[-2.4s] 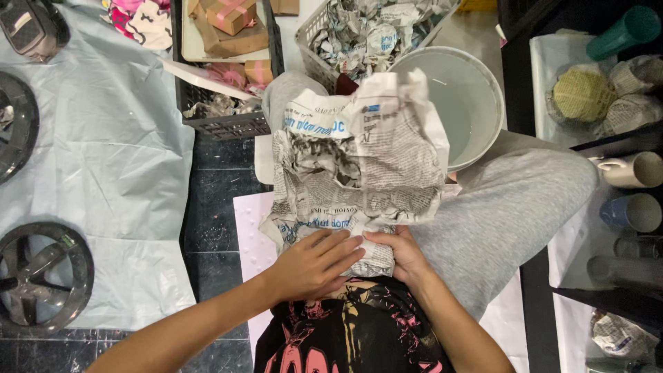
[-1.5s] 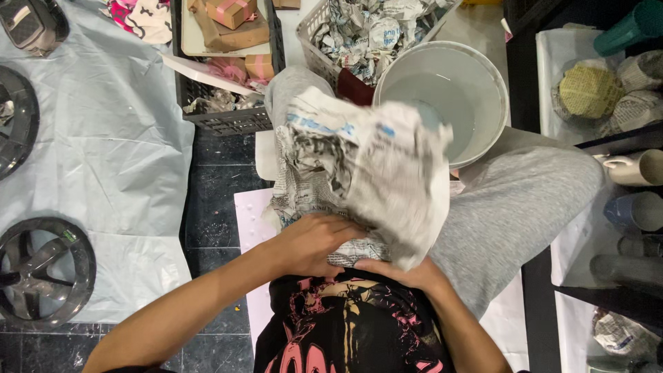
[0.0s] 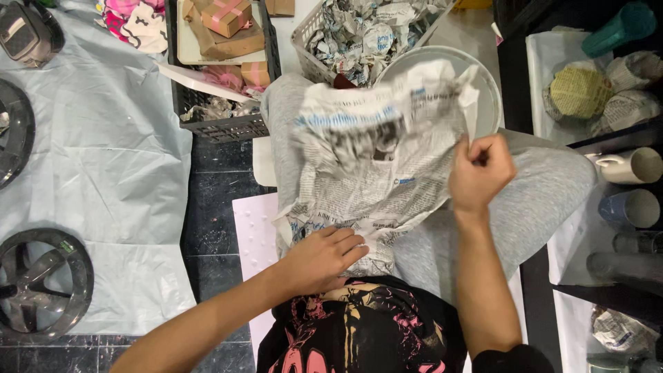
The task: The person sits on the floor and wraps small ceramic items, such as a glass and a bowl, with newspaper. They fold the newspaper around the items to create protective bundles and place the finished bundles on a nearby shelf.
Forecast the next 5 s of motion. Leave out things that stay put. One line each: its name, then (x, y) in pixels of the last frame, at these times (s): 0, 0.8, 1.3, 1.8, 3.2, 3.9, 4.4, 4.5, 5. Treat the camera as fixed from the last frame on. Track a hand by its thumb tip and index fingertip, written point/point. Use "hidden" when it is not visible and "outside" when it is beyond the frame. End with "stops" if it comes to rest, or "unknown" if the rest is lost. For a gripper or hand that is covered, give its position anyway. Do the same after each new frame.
newspaper sheet wrapped around a glass: (368, 171) (349, 184) (351, 186) (371, 180) (366, 208) (370, 204) (363, 216) (363, 216) (362, 231)
left hand: (339, 282)/(363, 249) (335, 285)/(361, 254) (337, 286)/(361, 256) (341, 264)/(360, 226) (322, 280)/(348, 235) (276, 237)/(332, 215) (324, 265)/(333, 236) (325, 261)/(332, 228) (297, 286)/(321, 231)
right hand: (462, 135)/(470, 154) (392, 231)/(389, 197) (377, 233)/(377, 214) (365, 229)/(363, 217) (379, 279)/(363, 245) (387, 284)/(391, 234) (385, 298)/(385, 247) (384, 296)/(385, 247) (389, 292)/(385, 264)

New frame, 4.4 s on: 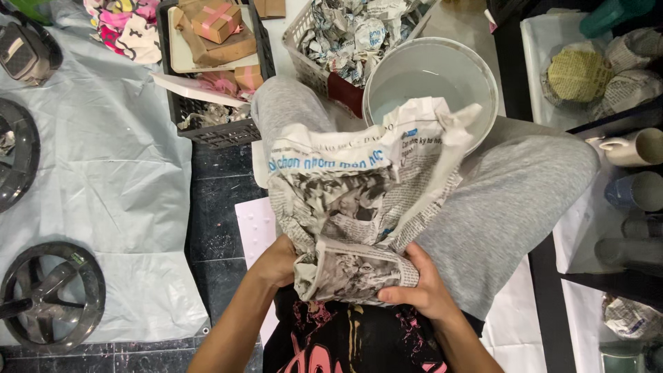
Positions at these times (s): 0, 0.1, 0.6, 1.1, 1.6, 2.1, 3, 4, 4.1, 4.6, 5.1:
newspaper sheet wrapped around a glass: (357, 212) (357, 213) (358, 228) (355, 235) (353, 231) (360, 232) (367, 233) (369, 227) (377, 227) (389, 235) (390, 229)
left hand: (322, 263)/(330, 234) (322, 260)/(328, 226) (295, 286)/(317, 230) (307, 283)/(331, 241) (325, 249)/(322, 232) (333, 250)/(338, 246) (347, 264)/(355, 232) (356, 250)/(353, 211) (350, 259)/(354, 218) (341, 263)/(355, 233) (303, 252)/(318, 212)
right hand: (383, 293)/(381, 242) (381, 292)/(382, 243) (387, 288)/(383, 260) (387, 284)/(383, 253) (382, 296)/(379, 260) (375, 305)/(388, 267) (394, 295)/(385, 255) (395, 277)/(397, 223) (405, 279)/(401, 225) (420, 286)/(405, 234) (416, 287)/(408, 233)

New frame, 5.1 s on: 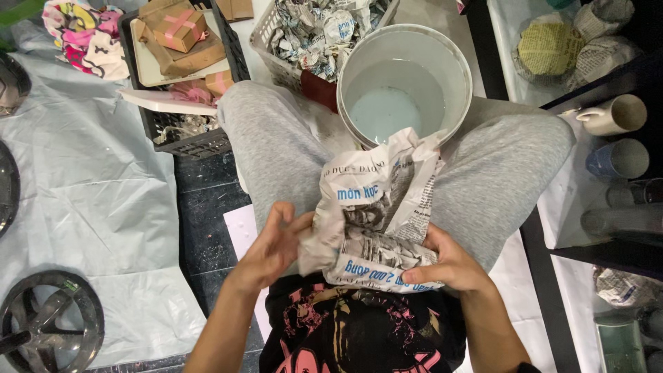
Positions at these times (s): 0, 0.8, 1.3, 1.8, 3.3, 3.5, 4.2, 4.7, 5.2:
newspaper sheet wrapped around a glass: (375, 223) (374, 264) (364, 284) (361, 279) (379, 275) (390, 279) (389, 293) (398, 310) (410, 311)
left hand: (285, 257)/(298, 214) (348, 273)/(340, 225) (327, 301)/(357, 253) (338, 280)/(344, 254) (392, 243)/(405, 238) (395, 251)/(408, 243) (377, 277)/(402, 271) (365, 291)/(385, 300) (418, 306)/(428, 264)
right hand: (408, 278)/(397, 224) (417, 295)/(396, 238) (398, 305)/(380, 254) (374, 304)/(368, 277) (405, 245)/(395, 258) (416, 224)/(398, 238) (399, 295)/(406, 271) (408, 313)/(427, 303) (418, 307)/(424, 298)

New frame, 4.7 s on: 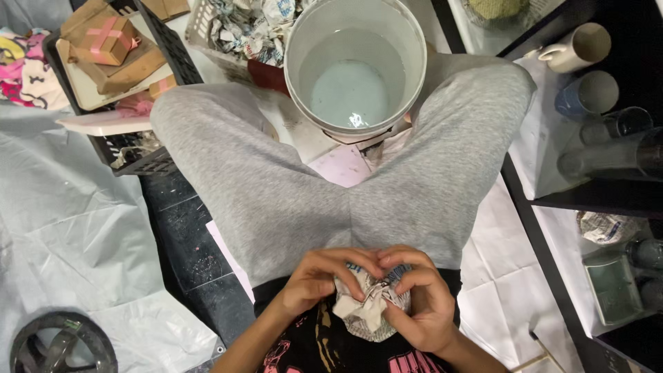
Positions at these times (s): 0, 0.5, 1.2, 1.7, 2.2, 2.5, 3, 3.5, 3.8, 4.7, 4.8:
newspaper sheet wrapped around a glass: (371, 303) (383, 301) (370, 272) (367, 256) (393, 250) (396, 243) (396, 246) (400, 238) (403, 241) (399, 248) (396, 249)
left hand: (334, 290)/(355, 296) (387, 297)/(393, 249) (358, 253)/(357, 235) (362, 255)/(367, 219) (401, 240)/(391, 218) (412, 188)/(404, 199) (405, 183)/(404, 187) (400, 202)/(389, 187) (428, 257)/(413, 191) (403, 195)/(397, 209) (398, 191)/(388, 212)
right hand: (384, 301)/(399, 290) (393, 294)/(395, 284) (359, 277)/(369, 249) (352, 280)/(384, 266) (422, 204)/(417, 221) (423, 204)/(427, 192) (412, 198)/(419, 179) (422, 192)/(422, 211) (424, 192)/(420, 208) (405, 209)/(415, 216) (400, 209)/(409, 214)

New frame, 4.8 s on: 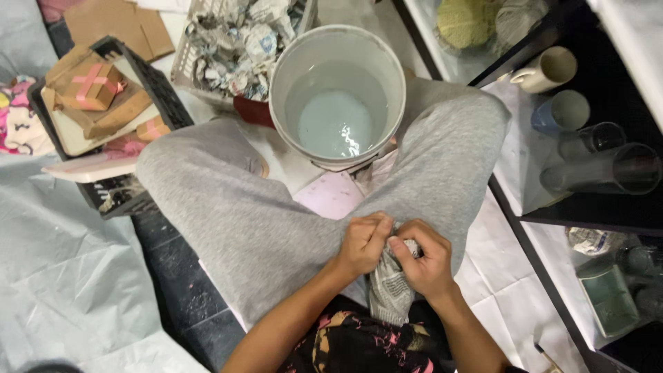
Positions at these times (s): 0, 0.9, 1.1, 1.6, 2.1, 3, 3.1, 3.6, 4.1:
newspaper sheet wrapped around a glass: (392, 278) (413, 274) (420, 273) (422, 257) (424, 262) (457, 197) (471, 194) (492, 224) (526, 172)
left hand: (388, 220)/(381, 240) (405, 311)/(414, 260) (410, 328)/(423, 284) (430, 308)/(432, 265) (427, 312)/(431, 268) (463, 250)/(461, 198) (474, 247)/(471, 193) (489, 264)/(498, 198) (514, 218)/(513, 158)
right hand: (391, 238)/(400, 242) (438, 261)/(451, 280) (447, 267)/(463, 290) (446, 327)/(481, 238) (397, 304)/(422, 244) outside outside outside (595, 223)/outside

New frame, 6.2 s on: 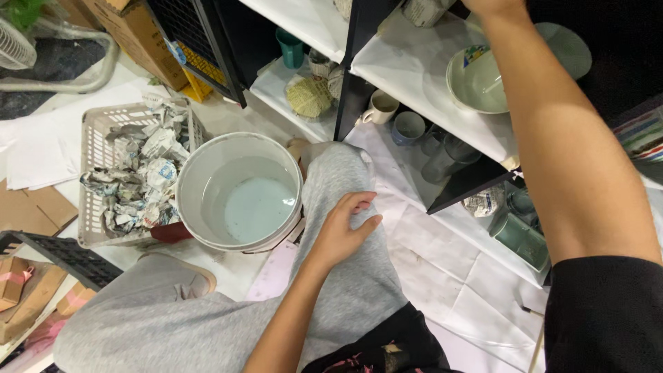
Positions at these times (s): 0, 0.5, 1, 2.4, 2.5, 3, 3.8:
newspaper sheet wrapped around a glass: hidden (445, 4) (425, 6) (413, 17) (411, 19) (411, 19) hidden
left hand: (379, 220)/(374, 197) (377, 218)/(375, 198) (374, 215)/(372, 197) (374, 212)/(373, 196) (373, 213)/(372, 196) (375, 213)/(373, 197) (126, 290)/(108, 276)

